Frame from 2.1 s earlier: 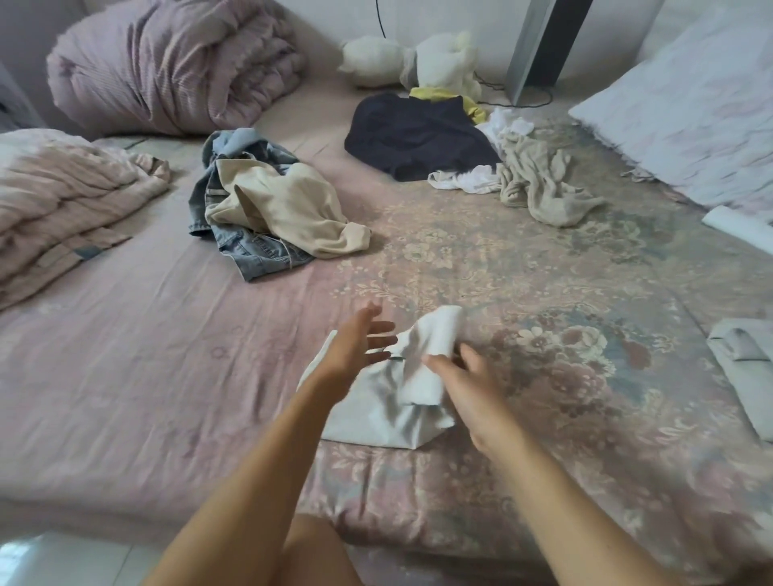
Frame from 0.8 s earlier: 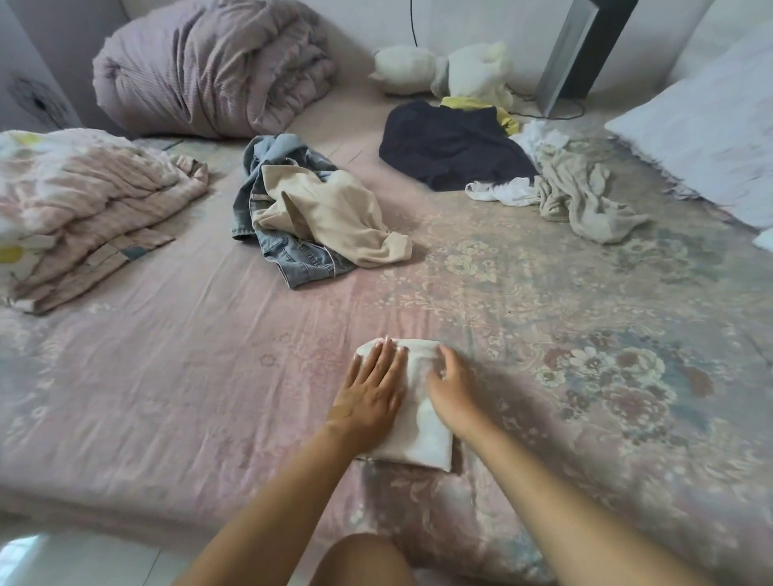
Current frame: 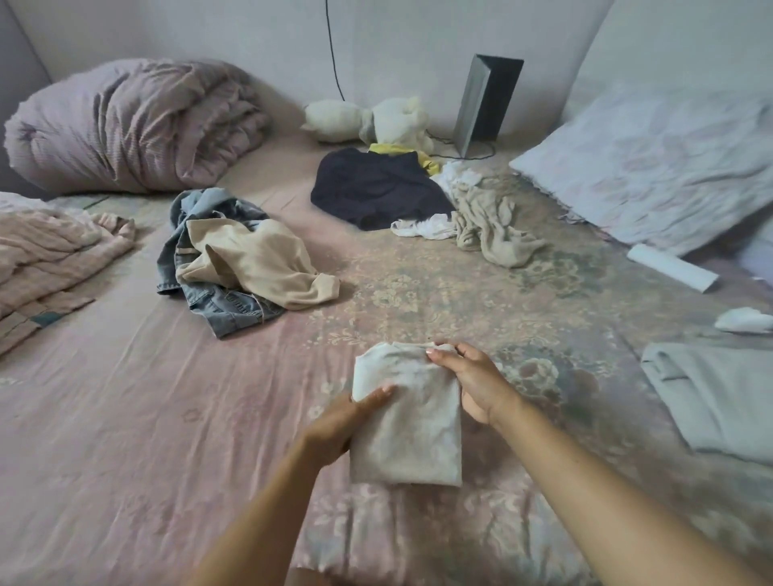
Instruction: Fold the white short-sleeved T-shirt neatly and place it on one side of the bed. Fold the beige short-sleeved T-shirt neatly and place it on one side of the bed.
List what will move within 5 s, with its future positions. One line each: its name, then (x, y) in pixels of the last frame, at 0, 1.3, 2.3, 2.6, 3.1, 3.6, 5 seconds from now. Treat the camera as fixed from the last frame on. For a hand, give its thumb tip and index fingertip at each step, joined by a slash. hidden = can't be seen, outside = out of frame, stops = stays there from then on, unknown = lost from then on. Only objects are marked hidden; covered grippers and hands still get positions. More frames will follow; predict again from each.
white short-sleeved T-shirt: (407, 414) (587, 371) stops
beige short-sleeved T-shirt: (258, 260) (258, 260) (271, 258) (327, 320) (438, 355) (382, 393) (391, 226)
left hand: (407, 386)/(404, 384) (303, 362)/(294, 361) (276, 359)/(268, 346) (341, 366)/(315, 331) (329, 320)/(338, 329) (409, 256)/(409, 264) outside
right hand: (434, 350)/(438, 342) (411, 367)/(412, 377) (356, 254)/(344, 256) (396, 315)/(383, 323) (505, 306)/(495, 312) (427, 318)/(433, 334) outside

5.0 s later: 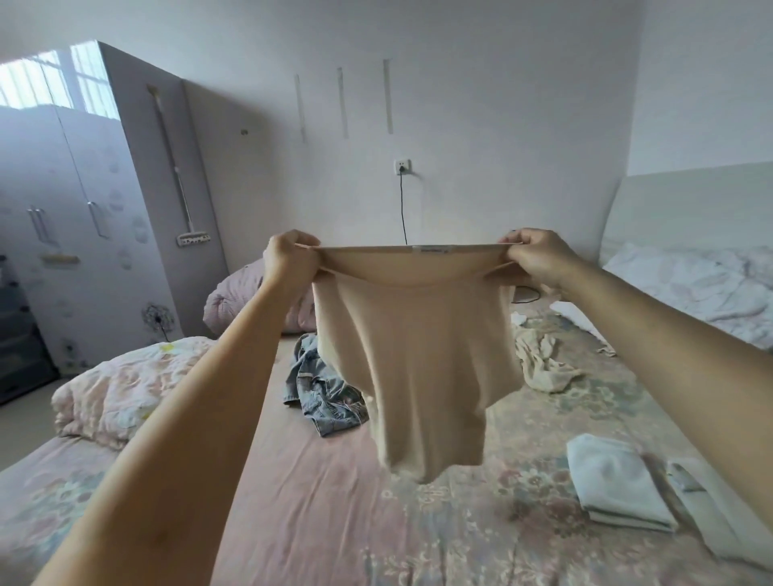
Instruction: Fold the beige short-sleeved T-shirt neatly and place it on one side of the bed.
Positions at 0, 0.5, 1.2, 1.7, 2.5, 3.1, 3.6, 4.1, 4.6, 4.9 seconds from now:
beige short-sleeved T-shirt: (419, 356) (416, 382) (424, 458) (424, 480) (431, 515) (442, 548) (436, 537) (436, 536) (415, 533) (422, 515)
left hand: (315, 257)/(322, 247) (321, 287)/(305, 297) (361, 383)/(363, 374) (408, 550)/(412, 509) outside (349, 477)/(346, 485) (386, 477)/(386, 473) (379, 486)/(368, 497) (339, 500)/(337, 516) (326, 478)/(324, 493)
right hand: (508, 258)/(497, 250) (494, 285)/(506, 294) (466, 378)/(460, 374) (463, 526)/(451, 498) (536, 562)/(532, 581) (421, 467)/(414, 465) (376, 461)/(380, 454) (377, 452)/(377, 451) (335, 440)/(335, 444) (358, 478)/(357, 463)

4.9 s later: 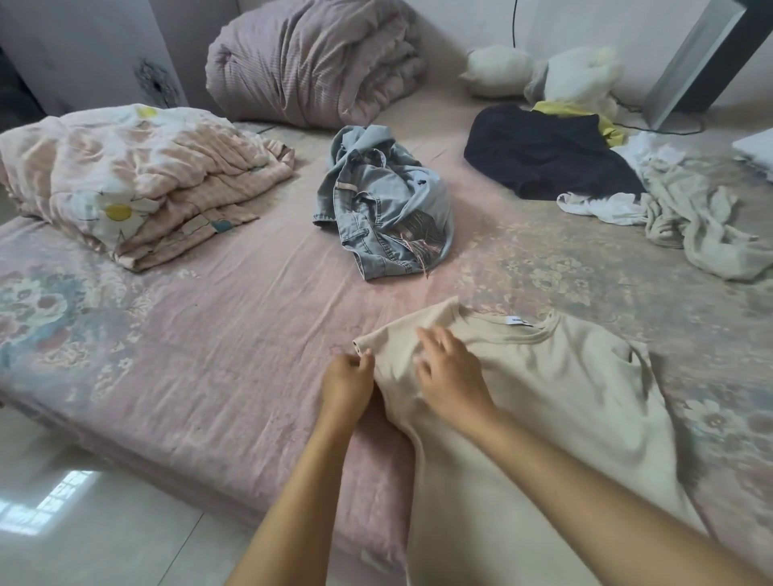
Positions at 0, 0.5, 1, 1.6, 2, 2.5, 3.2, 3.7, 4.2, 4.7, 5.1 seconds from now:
beige short-sleeved T-shirt: (525, 441) (512, 458) (551, 463) (553, 453) (573, 448) (577, 447) (532, 454) (532, 454) (533, 463) (552, 418) (520, 372)
left hand: (372, 349)/(368, 370) (460, 344)/(454, 318) (612, 398)/(614, 369) (637, 359)/(611, 356) (676, 331)/(663, 338) (690, 318)/(680, 331) (592, 400)/(564, 353) outside/(535, 568) outside/(446, 577) (434, 384)/(446, 393) (420, 305)/(416, 314)
right hand: (422, 359)/(420, 334) (560, 394)/(555, 372) (631, 385)/(647, 391) (671, 375)/(671, 375) (676, 406)/(695, 417) (719, 418)/(712, 423) (618, 383)/(622, 352) outside outside (698, 415)/(698, 414) (614, 309)/(624, 322)

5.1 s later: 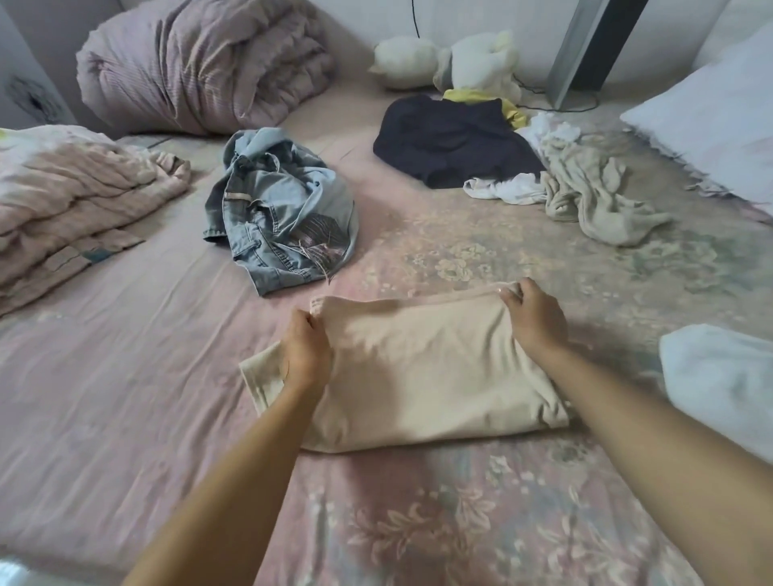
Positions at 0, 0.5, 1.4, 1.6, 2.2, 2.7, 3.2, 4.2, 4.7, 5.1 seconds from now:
beige short-sleeved T-shirt: (425, 369) (414, 376) (438, 378) (481, 369) (480, 365) (441, 373) (450, 369) (466, 401) (457, 360) (461, 387)
left hand: (310, 316)/(311, 326) (392, 381)/(383, 343) (315, 306)/(311, 313) (436, 285)/(429, 293) (493, 400)/(485, 358) (400, 318)/(391, 291) (456, 369)/(463, 338) (440, 429)/(455, 418) (409, 337)/(406, 363) (436, 367)/(430, 333)
right hand: (505, 292)/(516, 304) (424, 393)/(424, 353) (326, 392)/(324, 407) (438, 365)/(436, 389) (551, 369)/(564, 383) (431, 372)/(414, 348) (464, 440)/(457, 395) (488, 461)/(471, 403) (512, 339)/(509, 356) (477, 374)/(472, 338)

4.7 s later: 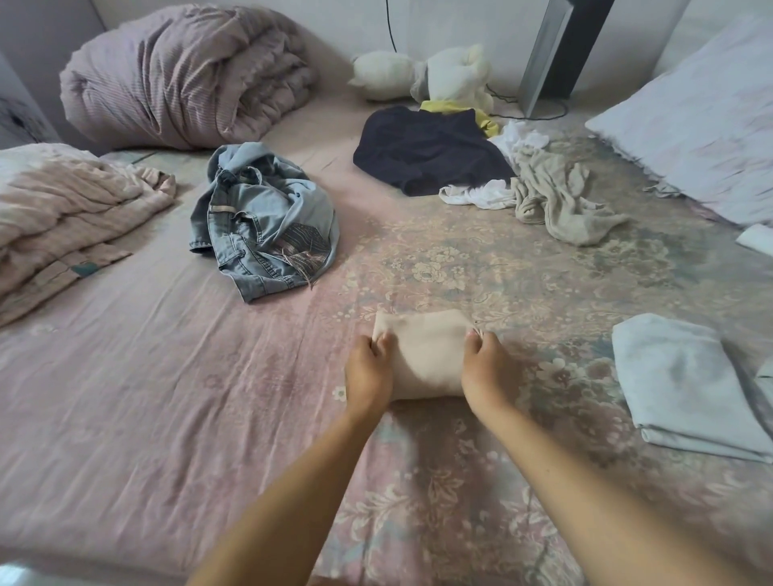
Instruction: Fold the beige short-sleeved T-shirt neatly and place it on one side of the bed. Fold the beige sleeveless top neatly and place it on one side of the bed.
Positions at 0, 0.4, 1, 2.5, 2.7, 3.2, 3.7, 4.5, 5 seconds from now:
beige short-sleeved T-shirt: (425, 353) (428, 376) (428, 376) (708, 361) (703, 375) (685, 373) stops
beige ribbed sleeveless top: (559, 196) (559, 196) (559, 196) (559, 196) (559, 196) (559, 196) (559, 196) (559, 196) (550, 209)
left hand: (384, 335)/(382, 359) (410, 362)/(405, 331) (438, 424)/(425, 354) (734, 429)/(716, 398) (697, 393)/(668, 360) (690, 413)/(667, 370) (560, 385)/(531, 385) (501, 239)/(496, 221) (500, 239)/(496, 227)
right hand: (478, 333)/(477, 350) (448, 367)/(443, 334) (426, 425)/(436, 354) (703, 338)/(706, 315) (698, 330)/(701, 308) (663, 346)/(653, 319) (663, 359)/(652, 345) (533, 221)/(557, 200) (549, 253)/(537, 244)

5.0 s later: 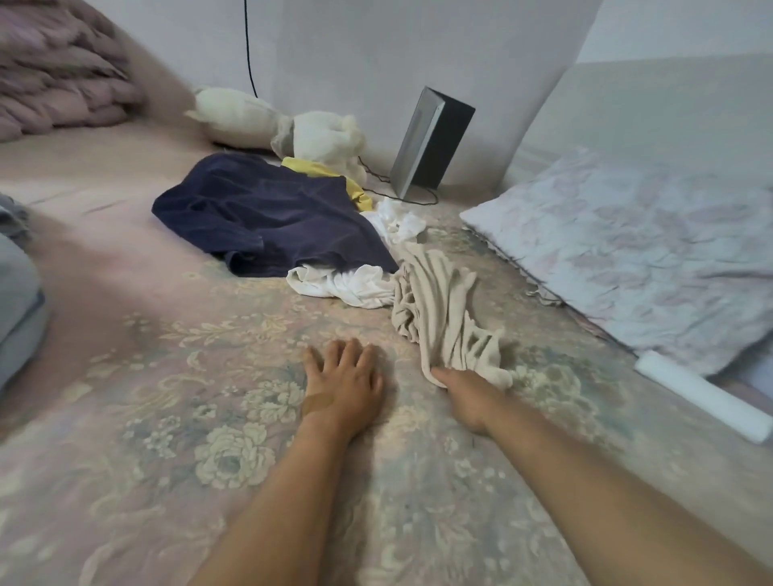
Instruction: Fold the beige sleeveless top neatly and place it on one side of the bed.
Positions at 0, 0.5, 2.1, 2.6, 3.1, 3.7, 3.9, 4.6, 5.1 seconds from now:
beige ribbed sleeveless top: (443, 317) (479, 462) hidden hidden hidden hidden hidden outside hidden
right hand: (447, 386)/(429, 367) outside unknown

